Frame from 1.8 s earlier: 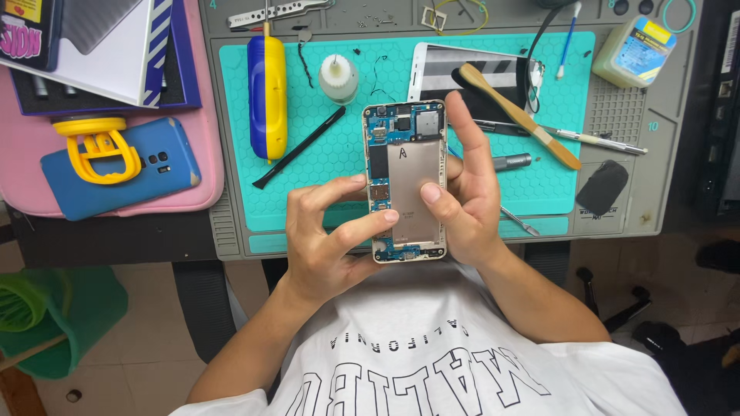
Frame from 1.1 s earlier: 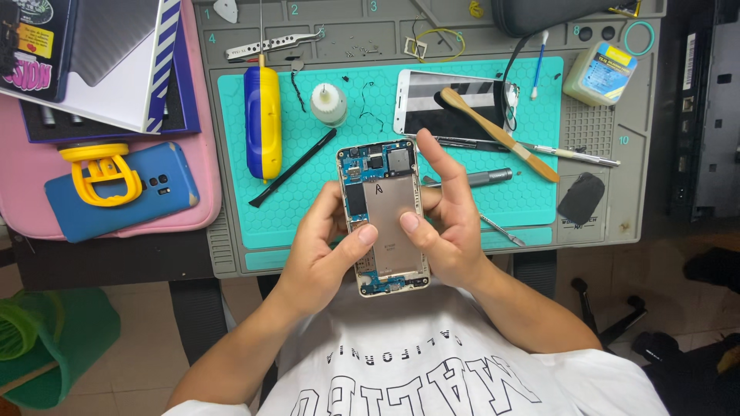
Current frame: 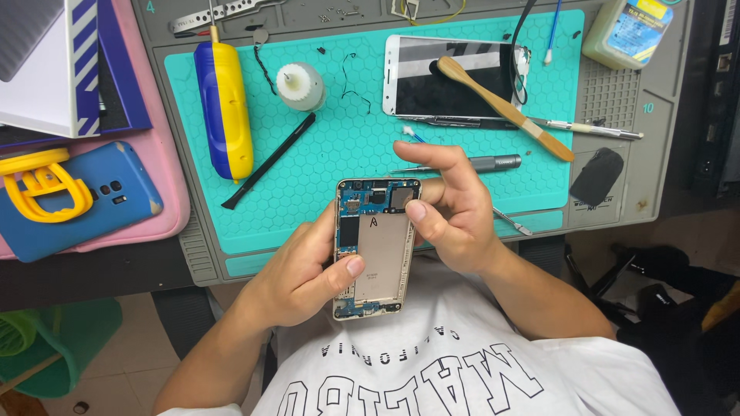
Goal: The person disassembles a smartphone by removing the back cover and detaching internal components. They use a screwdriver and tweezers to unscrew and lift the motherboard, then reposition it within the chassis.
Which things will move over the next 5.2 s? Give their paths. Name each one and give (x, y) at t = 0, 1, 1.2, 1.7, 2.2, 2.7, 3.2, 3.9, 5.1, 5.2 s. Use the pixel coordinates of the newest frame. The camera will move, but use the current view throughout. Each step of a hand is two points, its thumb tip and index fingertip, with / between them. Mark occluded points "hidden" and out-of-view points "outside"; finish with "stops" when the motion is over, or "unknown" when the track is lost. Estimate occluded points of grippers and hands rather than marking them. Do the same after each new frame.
opened smartphone chassis: (375, 247) (394, 282) (393, 282) (383, 269) (384, 266) (389, 245) (390, 243) (393, 242) stops
blue phone motherboard: (349, 226) (364, 262) (363, 263) (354, 248) (357, 245) (362, 223) (369, 212) (371, 216) (351, 218) (351, 220)
left hand: (358, 263)/(378, 225) (370, 301)/(366, 271) (368, 293)/(356, 286) (355, 264)/(344, 278) (358, 262)/(341, 276) (374, 237)/(335, 177) (369, 232)/(349, 193) (367, 235)/(349, 199) (355, 235)/(340, 201) (354, 237)/(340, 203)
right hand: (415, 209)/(405, 150) (423, 229)/(419, 170) (422, 230)/(415, 173) (417, 250)/(404, 190) (406, 238)/(402, 191) (403, 234)/(401, 191) (401, 227)/(400, 187) (407, 222)/(402, 182) (407, 230)/(405, 181) (406, 239)/(405, 187)

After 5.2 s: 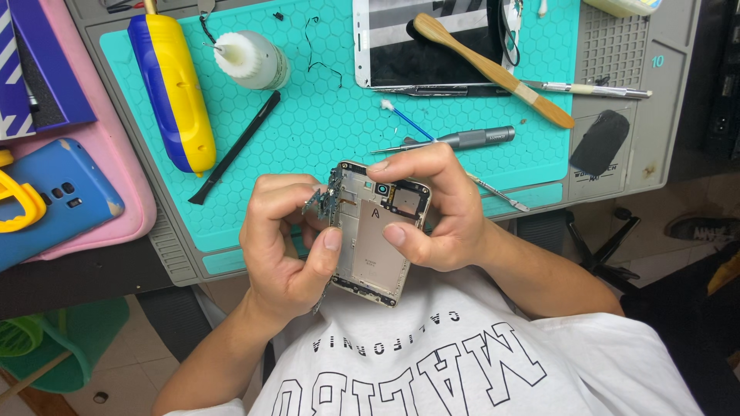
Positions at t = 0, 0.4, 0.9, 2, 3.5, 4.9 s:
opened smartphone chassis: (379, 235) (376, 240) (378, 243) (382, 246) (385, 249) (373, 259)
blue phone motherboard: (328, 210) (321, 213) (325, 215) (327, 221) (333, 223) (342, 239)
left hand: (333, 228)/(316, 193) (322, 232)/(305, 190) (320, 234)/(304, 190) (323, 240)/(302, 198) (325, 241)/(301, 199) (364, 257)/(317, 193)
right hand: (390, 228)/(386, 170) (395, 237)/(385, 167) (401, 241)/(389, 172) (403, 226)/(378, 165) (406, 233)/(379, 171) (396, 208)/(373, 168)

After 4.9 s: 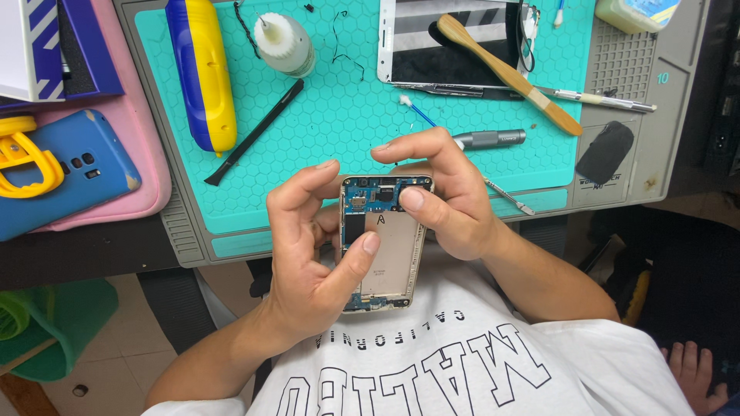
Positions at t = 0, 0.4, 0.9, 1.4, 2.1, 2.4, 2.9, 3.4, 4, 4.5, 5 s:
opened smartphone chassis: (383, 244) (379, 247) (330, 191) (355, 182) (420, 182) (364, 177) (352, 166) (352, 169) (349, 159) stops
blue phone motherboard: (354, 223) (349, 225) (294, 176) (314, 153) (387, 156) (329, 154) (319, 141) (321, 149) (318, 141) stops
black tweezers: (459, 91) (459, 91) (459, 91) (459, 91) (459, 91) (459, 91) (459, 91) (459, 91) (438, 92) (452, 89) (566, 46)
blue cotton swab: (429, 120) (429, 120) (429, 120) (429, 120) (429, 120) (429, 120) (429, 120) (429, 120) (429, 120) (429, 120) (414, 119)
left hand: (373, 242)/(332, 176) (364, 233)/(363, 178) (319, 188)/(272, 105) (326, 183)/(299, 78) (298, 227)/(307, 204) (331, 238)/(328, 212) (354, 239)/(348, 227) (373, 243)/(373, 247) (390, 235)/(385, 240) (403, 200)/(411, 179) (445, 155)/(454, 151)
right hand: (408, 194)/(387, 156) (401, 200)/(389, 163) (365, 210)/(374, 153) (412, 264)/(415, 265) (460, 254)/(439, 253) (407, 235)/(403, 247) (404, 270)/(384, 244) (481, 163)/(478, 131) (464, 96)/(467, 91) (454, 100)/(464, 85) (547, 58)/(571, 47)

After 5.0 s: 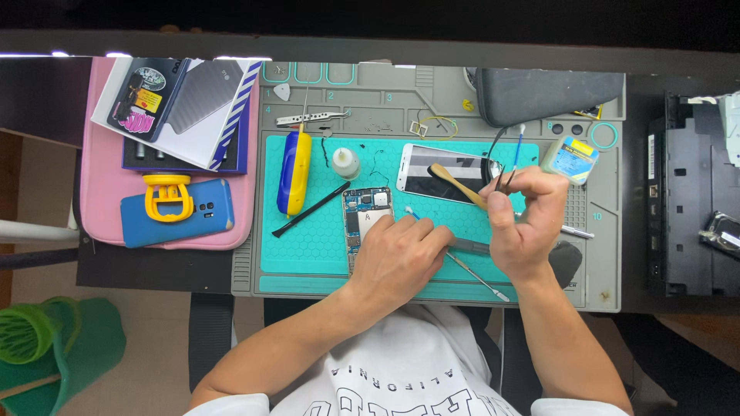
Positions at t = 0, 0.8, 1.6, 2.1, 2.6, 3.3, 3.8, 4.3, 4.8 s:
black tweezers: (505, 185) (476, 212) (455, 182) (430, 206) (442, 210) stops
blue cotton swab: (417, 217) (415, 225) (316, 246) (318, 240) (332, 220) stops
left hand: (437, 244)/(442, 241) (392, 248)/(384, 247) (318, 260)/(315, 249) (311, 257)/(313, 255) (315, 275)/(303, 283) (350, 287)/(350, 268) (353, 281)/(344, 268) (351, 280)/(349, 269) (352, 283)/(349, 272)
right hand: (494, 189)/(510, 186) (448, 220)/(444, 183) (444, 178)/(440, 173) (431, 206)/(429, 195) (430, 244)/(429, 239) (395, 274)/(401, 250) (397, 275)/(404, 254) (398, 272)/(403, 254) (402, 273)/(414, 231)

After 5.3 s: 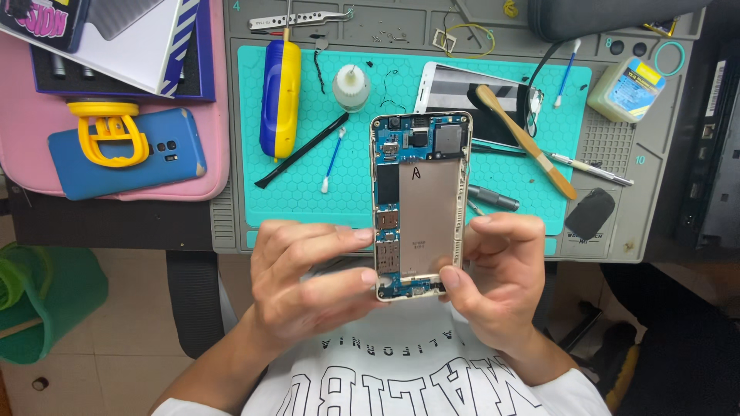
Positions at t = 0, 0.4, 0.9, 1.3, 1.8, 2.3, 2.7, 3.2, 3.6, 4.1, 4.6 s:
opened smartphone chassis: (419, 205) (445, 221) (454, 231) (458, 233) (443, 225) (400, 207) (378, 207) (381, 187) (390, 181) stops
blue phone motherboard: (387, 181) (408, 198) (420, 199) (427, 197) (411, 191) (372, 181) (357, 182) (360, 166) (365, 162) (364, 155) (364, 155)
gray precision screwdriver: (486, 195) (486, 195) (486, 195) (486, 195) (486, 195) (486, 195) (486, 195) (468, 186) (492, 182) (465, 192) (501, 112)
left hand: (380, 297)/(370, 275) (387, 313)/(375, 299) (386, 308)/(377, 295) (387, 301)/(381, 290) (385, 291)/(382, 292) (362, 265)/(375, 285) (349, 257)/(353, 264) (358, 242)/(355, 237) (375, 239)/(371, 232) (421, 204)/(412, 193) (374, 195)/(359, 175)
right hand: (447, 268)/(480, 234) (460, 301)/(509, 263) (460, 330)/(520, 283) (456, 343)/(515, 291) (464, 313)/(497, 263) (434, 261)/(446, 202) (399, 255)/(398, 210) (474, 203)/(475, 182) (476, 185)/(486, 178) (450, 202)/(447, 195) (505, 135)/(530, 122)

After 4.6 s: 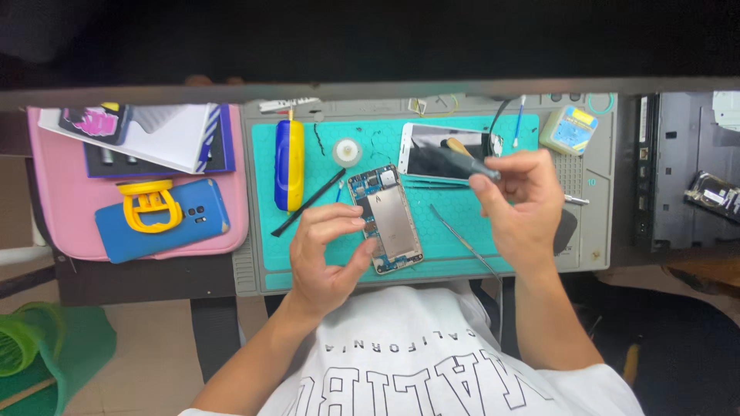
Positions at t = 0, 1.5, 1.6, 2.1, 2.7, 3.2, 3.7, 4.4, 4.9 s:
gray precision screwdriver: (467, 163) (425, 146) (425, 147) (469, 187) (424, 219) (422, 224) (425, 224) (438, 214) (443, 240)
left hand: (374, 237)/(360, 223) (387, 245)/(389, 246) (388, 245)/(390, 246) (374, 226)/(367, 216) (334, 225)/(335, 226) (329, 228)/(328, 232) (323, 221)/(320, 226) (337, 223)/(336, 234) (355, 253)/(349, 251)
right hand: (475, 176)/(494, 164) (434, 162)/(448, 157) (436, 164)/(451, 156) (510, 192)/(517, 187) (459, 214)/(466, 209) (459, 216)/(463, 211) (462, 213)/(464, 211) (478, 201)/(487, 203) (502, 247)/(509, 234)

